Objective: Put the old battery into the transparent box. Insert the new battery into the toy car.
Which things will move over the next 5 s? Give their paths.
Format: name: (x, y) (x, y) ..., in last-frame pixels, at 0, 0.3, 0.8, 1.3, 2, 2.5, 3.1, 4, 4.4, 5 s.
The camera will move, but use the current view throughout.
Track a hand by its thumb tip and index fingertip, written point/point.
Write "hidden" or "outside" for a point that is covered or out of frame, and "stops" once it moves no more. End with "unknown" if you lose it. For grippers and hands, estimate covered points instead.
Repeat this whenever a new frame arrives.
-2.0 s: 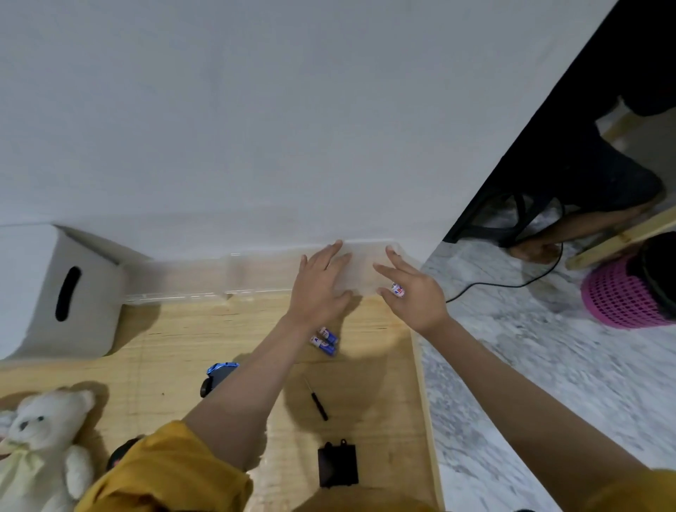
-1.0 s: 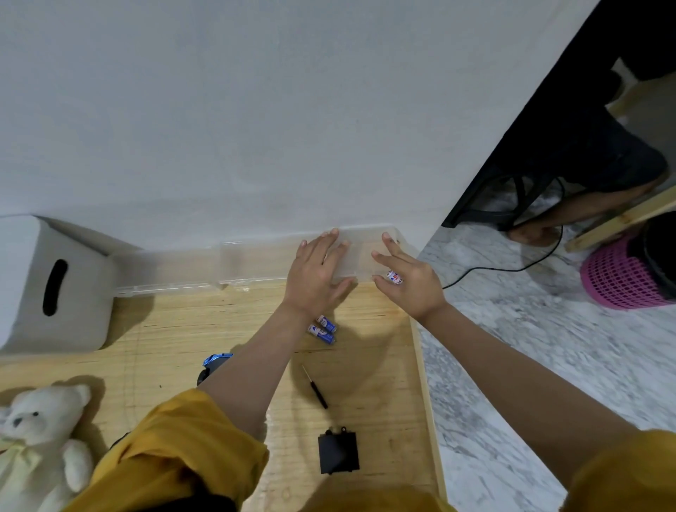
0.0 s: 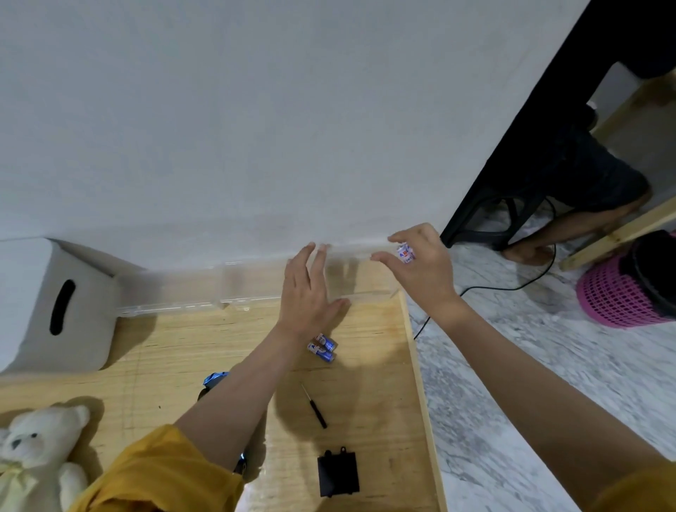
bunch of old blue-and-white batteries: (406, 252) (403, 235) (364, 265) (351, 293) stops
new blue-and-white AA battery: (321, 353) (321, 353) (321, 353) (321, 353) (321, 353) (321, 353) (321, 353) (300, 340) (299, 344) (261, 388)
new blue-and-white AA battery: (326, 342) (326, 342) (326, 342) (326, 342) (326, 342) (326, 342) (326, 342) hidden hidden (286, 394)
blue toy car: (215, 385) (215, 385) (215, 385) (215, 385) (215, 385) (215, 385) (215, 385) (224, 432) (224, 435) (222, 441)
left hand: (355, 294)/(322, 246) (356, 306)/(317, 240) (358, 307)/(316, 230) (361, 298)/(315, 232) (354, 296)/(336, 265) (344, 290)/(337, 285) (334, 311)/(341, 286) (238, 470)/(213, 398) (240, 479)/(211, 394) (247, 486)/(213, 398)
right hand: (372, 255)/(387, 241) (371, 230)/(396, 219) (340, 272)/(354, 261) (340, 272)/(351, 273) (374, 275)/(368, 266) (362, 300)/(368, 291) (366, 297)/(370, 292) (295, 348)/(301, 337) (288, 350)/(301, 340) (247, 393)/(253, 377)

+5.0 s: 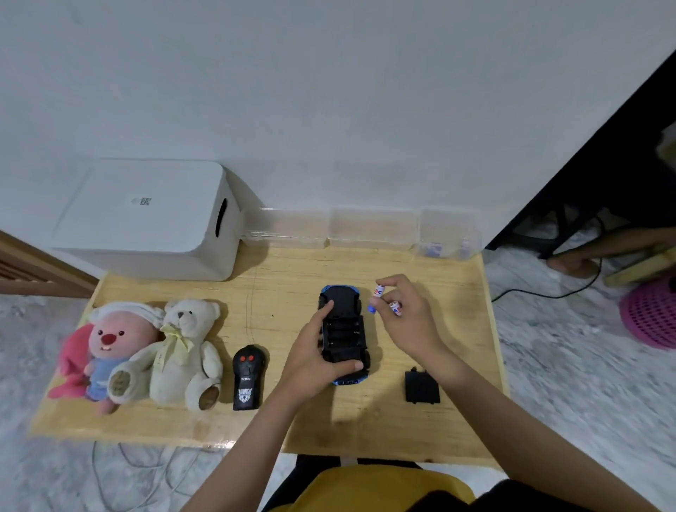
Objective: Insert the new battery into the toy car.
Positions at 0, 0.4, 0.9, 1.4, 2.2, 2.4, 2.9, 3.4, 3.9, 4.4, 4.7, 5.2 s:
new blue-and-white AA battery: (376, 299) (370, 303) (349, 312) (340, 305) (343, 303) (340, 300) (337, 292) (331, 285) (335, 285) (340, 296) (343, 299) (337, 308)
new blue-and-white AA battery: (395, 307) (402, 308) (387, 314) (378, 297) (362, 292) (358, 295) (350, 299) (341, 302) (341, 305) (349, 315) (348, 321) (342, 330)
new blue-and-white AA battery: (397, 309) (403, 310) (389, 315) (381, 297) (388, 280) (387, 285) (385, 287) (376, 294) (368, 284) (348, 296) (346, 308) (338, 315)
blue toy car: (343, 334) (359, 321) (351, 323) (345, 315) (348, 314) (347, 310) (342, 302) (333, 294) (337, 295) (347, 306) (349, 310) (339, 319)
left hand: (367, 365)/(337, 302) (372, 355)/(343, 289) (373, 365)/(341, 292) (362, 351)/(332, 284) (366, 349)/(337, 285) (366, 345)/(335, 280) (363, 336)/(331, 273) (358, 330)/(323, 268) (360, 332)/(329, 267) (367, 343)/(338, 273) (367, 349)/(341, 278) (360, 357)/(336, 290)
right hand: (370, 297)/(376, 286) (365, 298)/(381, 295) (355, 304)/(359, 305) (348, 282)/(367, 308) (351, 283)/(364, 272) (349, 289)/(359, 282) (345, 294)/(354, 287) (338, 296)/(355, 298) (354, 288)/(341, 277) (347, 305)/(341, 289) (348, 307)/(335, 304) (350, 327)/(336, 319)

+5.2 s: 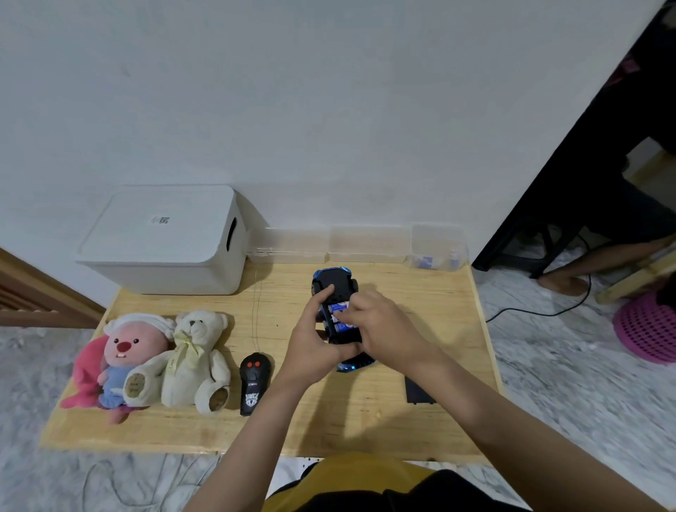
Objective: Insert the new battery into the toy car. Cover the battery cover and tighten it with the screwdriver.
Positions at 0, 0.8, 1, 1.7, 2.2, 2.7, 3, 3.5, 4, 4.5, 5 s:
new blue-and-white AA battery: (339, 307) (351, 348) (351, 348) (361, 342) hidden hidden hidden hidden hidden hidden hidden
new blue-and-white AA battery: (344, 326) (353, 366) (353, 366) (364, 362) hidden hidden hidden hidden hidden hidden hidden
new blue-and-white AA battery: (340, 317) (352, 357) (352, 357) (362, 352) hidden hidden hidden hidden hidden hidden hidden
blue toy car: (341, 319) (353, 358) (352, 360) (364, 354) (375, 360) (369, 360) (368, 353) (365, 332) (362, 337) (351, 342) (352, 328)
black battery cover: (419, 392) (421, 387) (422, 386) (393, 347) (378, 351) (369, 354) (367, 349) (365, 332) (364, 334) (354, 339) (356, 325)
small black screwdriver: (401, 341) (401, 341) (401, 341) hidden hidden hidden hidden hidden hidden (404, 344) (413, 302)
left hand: (362, 351)/(338, 291) (358, 390)/(347, 328) (357, 393)/(346, 331) (363, 382)/(360, 322) (380, 389)/(370, 328) (373, 387)/(359, 332) (372, 373)/(357, 329) (353, 327)/(353, 308) (350, 330)/(361, 306) (339, 335)/(351, 311) (341, 321)/(351, 296)
right hand: (351, 325)/(338, 318) (419, 398)/(434, 368) (419, 399)/(433, 375) (401, 349)/(407, 337) (387, 349)/(391, 334) (377, 348)/(379, 332) (376, 341)/(376, 326) (375, 327)/(373, 311) (390, 332)/(382, 317) (406, 355)/(412, 351) (410, 306)/(409, 298)

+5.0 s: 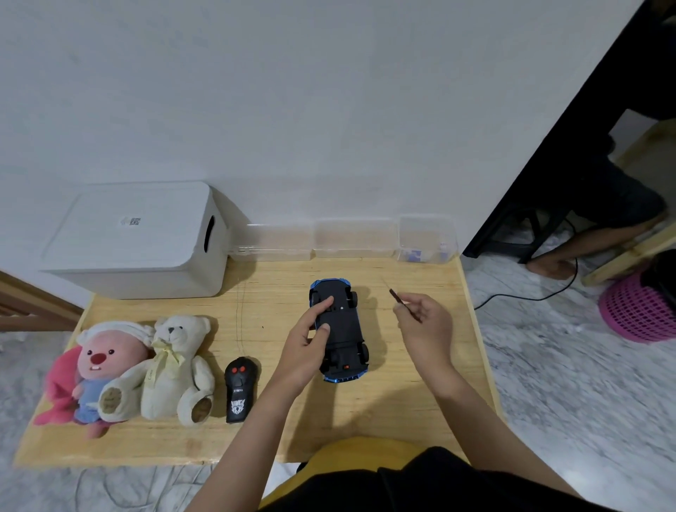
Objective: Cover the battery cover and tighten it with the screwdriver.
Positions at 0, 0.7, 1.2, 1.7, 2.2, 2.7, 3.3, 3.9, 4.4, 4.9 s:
blue toy car: (338, 330) (360, 283) (358, 273) (357, 270) (359, 271) (365, 272) (368, 278) stops
black battery cover: (341, 327) (362, 280) (360, 269) (359, 267) (361, 267) (367, 267) (370, 273) stops
small black screwdriver: (400, 301) (393, 253) (389, 251) (390, 248) (386, 234) (386, 226) (384, 230) stops
left hand: (326, 323)/(335, 296) (358, 276)/(354, 244) (356, 273)/(350, 238) (358, 271)/(351, 236) (359, 271)/(350, 236) (364, 271)/(357, 235) (366, 276)/(359, 241) stops
right hand: (398, 305)/(396, 296) (396, 246)/(384, 246) (393, 243)/(384, 241) (394, 241)/(383, 240) (379, 230)/(374, 229) (391, 225)/(398, 203) (386, 223)/(392, 212) (394, 227)/(395, 209) (382, 229)/(389, 214) (382, 227)/(385, 217)

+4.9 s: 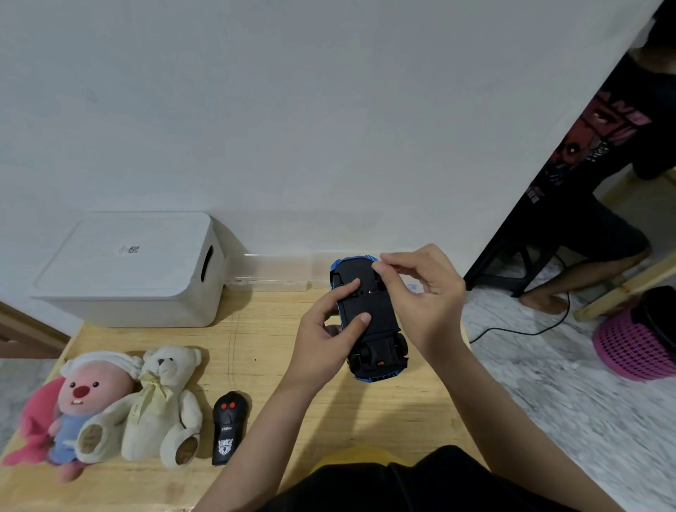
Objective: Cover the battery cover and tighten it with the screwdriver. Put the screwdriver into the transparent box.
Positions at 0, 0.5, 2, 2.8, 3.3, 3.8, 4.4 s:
blue toy car: (368, 318) (369, 318) (357, 318) (352, 354) (353, 361) (353, 370) (342, 385)
black battery cover: (370, 314) (371, 315) (359, 314) (353, 351) (359, 353) hidden hidden
small black screwdriver: (379, 270) (378, 271) (380, 286) (373, 330) (384, 330) (396, 330) (394, 353)
left hand: (367, 315)/(360, 280) (368, 315)/(362, 280) (354, 315)/(349, 283) (351, 349)/(330, 300) (344, 362)/(321, 310) (350, 368)/(337, 318) (363, 376)/(348, 337)
right hand: (380, 264)/(384, 254) (383, 263)/(383, 251) (385, 272)/(408, 286) (368, 336)/(369, 328) (367, 344)/(368, 332) (391, 338)/(396, 331) (386, 360)/(393, 355)

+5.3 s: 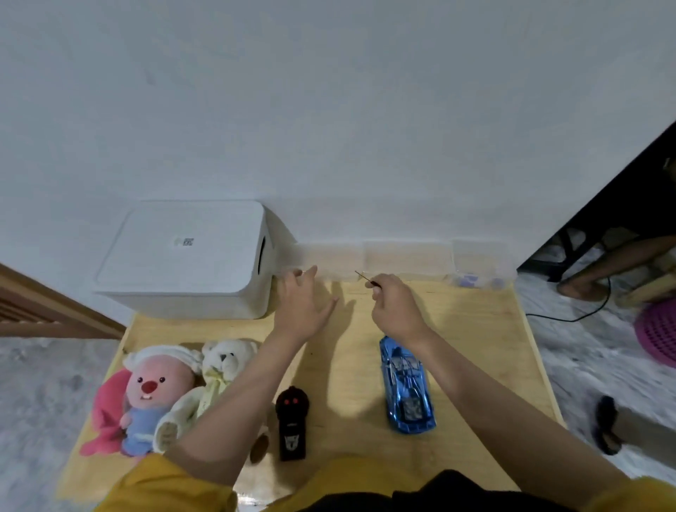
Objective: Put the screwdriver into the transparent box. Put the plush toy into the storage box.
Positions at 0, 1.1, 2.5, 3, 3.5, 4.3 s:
small black screwdriver: (372, 281) (352, 230) (327, 254) stops
long transparent lidded box: (322, 261) (321, 254) (321, 251) (321, 255) (322, 256) (305, 254)
left hand: (336, 293)/(312, 265) (303, 275)/(294, 238) (309, 270)/(286, 225) (306, 275)/(305, 256) (304, 271)/(305, 263) (169, 265)/(136, 248)
right hand: (380, 290)/(369, 286) (343, 248)/(353, 233) (343, 238)/(347, 226) (350, 269)/(337, 259) (361, 287)/(341, 277) (248, 272)/(250, 264)

